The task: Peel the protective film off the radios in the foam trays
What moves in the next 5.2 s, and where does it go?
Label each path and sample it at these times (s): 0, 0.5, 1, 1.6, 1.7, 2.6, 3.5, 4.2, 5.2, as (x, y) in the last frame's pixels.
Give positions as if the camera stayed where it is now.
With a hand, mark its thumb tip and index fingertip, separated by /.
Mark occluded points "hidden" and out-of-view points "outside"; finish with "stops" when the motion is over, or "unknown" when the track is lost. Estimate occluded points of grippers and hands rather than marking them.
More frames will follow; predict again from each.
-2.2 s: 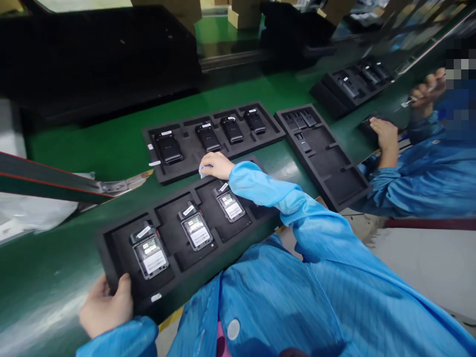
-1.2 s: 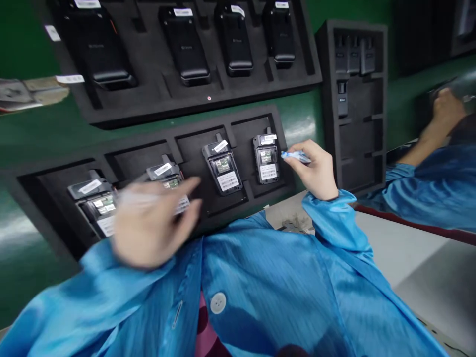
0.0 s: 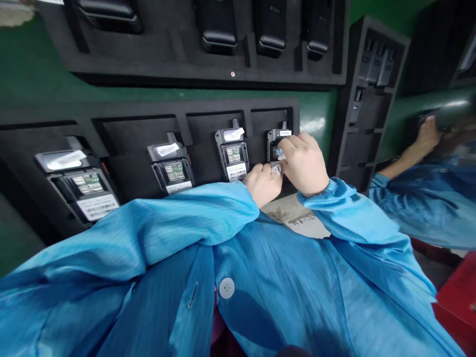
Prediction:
white and blue wiping cloth: (280, 153) (285, 155) (309, 160) (258, 163) (245, 161) (240, 157) (277, 148) (185, 174) (181, 176)
bunch of small clear white-edged pieces: (276, 170) (277, 169) (274, 177) (219, 174) (221, 172) (228, 172) (229, 172) (170, 189) (178, 193)
left hand: (276, 176)/(273, 178) (276, 176)/(279, 171) (273, 184)/(282, 173) (232, 189)/(242, 172) (232, 190)/(241, 169) (231, 181)/(240, 168) (234, 189)/(248, 167) (188, 208)/(189, 184) (178, 200)/(189, 196)
right hand: (286, 152)/(281, 155) (290, 153)/(286, 156) (310, 157)/(305, 153) (253, 165)/(250, 164) (244, 163)/(239, 160) (241, 155)/(239, 155) (269, 149)/(271, 147) (181, 176)/(183, 173) (183, 175)/(182, 175)

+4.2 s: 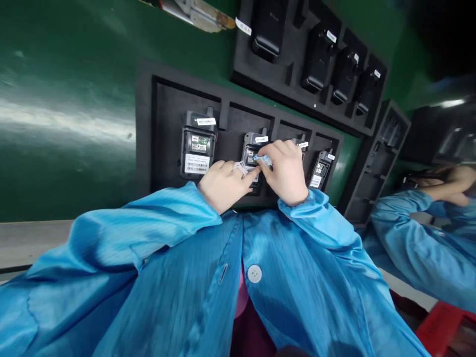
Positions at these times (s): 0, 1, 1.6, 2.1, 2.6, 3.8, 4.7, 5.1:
white and blue wiping cloth: (263, 159) (258, 160) (315, 160) (322, 168) (314, 165) (284, 166) (291, 150) (273, 159)
bunch of small clear white-edged pieces: (241, 168) (249, 172) (245, 173) (276, 176) (269, 152) hidden hidden hidden
left hand: (248, 187)/(258, 168) (253, 176)/(251, 178) (253, 183)/(256, 168) (286, 187)/(292, 175) (293, 176)/(293, 165) (276, 158)/(251, 166) (274, 158)/(261, 168) (239, 105)/(239, 154)
right hand: (261, 159)/(261, 158) (262, 159)/(257, 160) (305, 158)/(306, 157) (318, 165)/(318, 164) (316, 158)/(312, 160) (319, 136)/(291, 167) (294, 167)/(285, 143) (322, 130)/(283, 145)

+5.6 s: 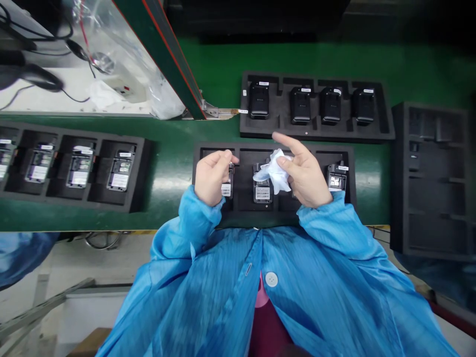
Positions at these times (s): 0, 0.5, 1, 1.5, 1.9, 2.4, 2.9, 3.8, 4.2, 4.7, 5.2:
white and blue wiping cloth: (274, 172) (274, 177) (275, 165) (266, 175) (259, 171) (251, 173) (202, 167) (268, 146) (269, 149) (263, 150) (258, 150)
bunch of small clear white-edged pieces: hidden (234, 157) (215, 154) (230, 164) (220, 162) (207, 160) hidden hidden hidden hidden hidden
left hand: (237, 154)/(237, 163) (266, 178)/(256, 182) (255, 164)/(253, 165) (270, 181)/(260, 184) (257, 171)/(258, 182) (245, 176)/(242, 178) (119, 122)/(128, 125) (115, 72)/(102, 58) (117, 73)/(104, 59) stops
right hand: (277, 156)/(276, 137) (271, 180)/(270, 171) (283, 163)/(282, 163) (263, 171)/(268, 170) (259, 174)/(262, 162) (243, 178)/(242, 173) (200, 171)/(200, 170) (258, 150)/(264, 150) (259, 151)/(267, 151) (255, 152)/(258, 151) (248, 150)/(254, 151)

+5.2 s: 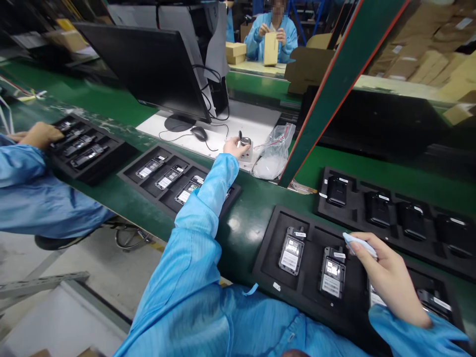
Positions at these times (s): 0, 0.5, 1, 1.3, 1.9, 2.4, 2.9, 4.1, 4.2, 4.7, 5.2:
white and blue wiping cloth: (359, 245) (285, 195) (252, 132) (251, 135) (251, 137) (252, 137) (248, 135) (318, 255) (307, 247) (304, 248) (303, 248)
bunch of small clear white-edged pieces: hidden hidden (245, 195) (248, 193) (248, 193) (248, 193) hidden (280, 257) (280, 257) (286, 258) (287, 258)
left hand: (248, 147)/(243, 138) (240, 146)/(231, 139) (261, 198)/(262, 184) (263, 197)/(264, 184) (264, 196)/(264, 182) (264, 195)/(264, 182) (259, 193)/(260, 182) (292, 271)/(296, 257) stops
right hand: (350, 241)/(348, 240) (278, 196)/(278, 196) (251, 133)/(248, 131) (251, 135)/(248, 135) (250, 137)/(248, 137) (251, 138)/(249, 137) (250, 143)/(247, 138) (312, 251)/(312, 249) (302, 246)/(302, 244) (301, 244)/(298, 245) (299, 244)/(298, 244)

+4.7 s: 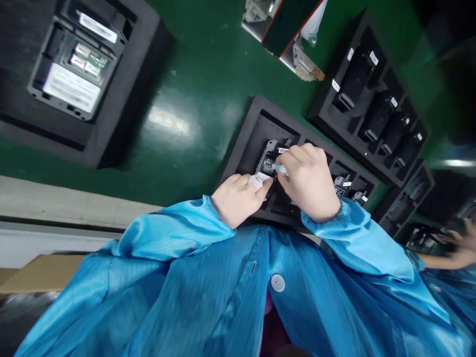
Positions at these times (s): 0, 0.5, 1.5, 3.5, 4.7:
white and blue wiping cloth: (280, 169) (278, 168) (286, 99) stops
bunch of small clear white-edged pieces: (256, 181) (258, 181) hidden hidden (362, 217)
left hand: (262, 196)/(270, 179) (264, 194)/(271, 180) outside unknown
right hand: (281, 167)/(276, 167) (278, 167)/(276, 166) outside (377, 232)/(375, 227) (366, 223)/(364, 223)

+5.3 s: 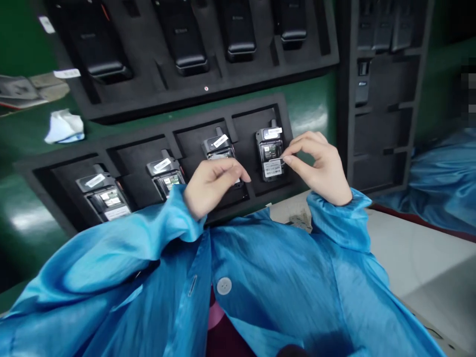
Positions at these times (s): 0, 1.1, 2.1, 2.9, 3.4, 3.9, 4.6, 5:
bunch of small clear white-edged pieces: hidden (248, 162) (249, 153) (234, 167) (187, 220) (182, 208) (186, 176) (199, 173)
small clear film piece: (279, 159) (271, 152) (271, 152) (271, 152) (271, 152) hidden hidden hidden
small clear film piece: hidden hidden hidden hidden hidden (196, 207) (224, 158) (224, 160)
left hand: (244, 169)/(249, 181) (264, 181)/(266, 159) (267, 174)/(264, 147) (262, 192)/(260, 182) (148, 219)/(163, 240) (162, 193)/(197, 194) (209, 189)/(216, 179) (218, 188)/(222, 169)
right hand: (284, 156)/(283, 158) (289, 154)/(284, 143) (275, 175)/(281, 150) (269, 169)/(267, 148) (205, 213)/(205, 207) (205, 209)/(204, 208) (230, 154)/(231, 156) (229, 154)/(230, 155)

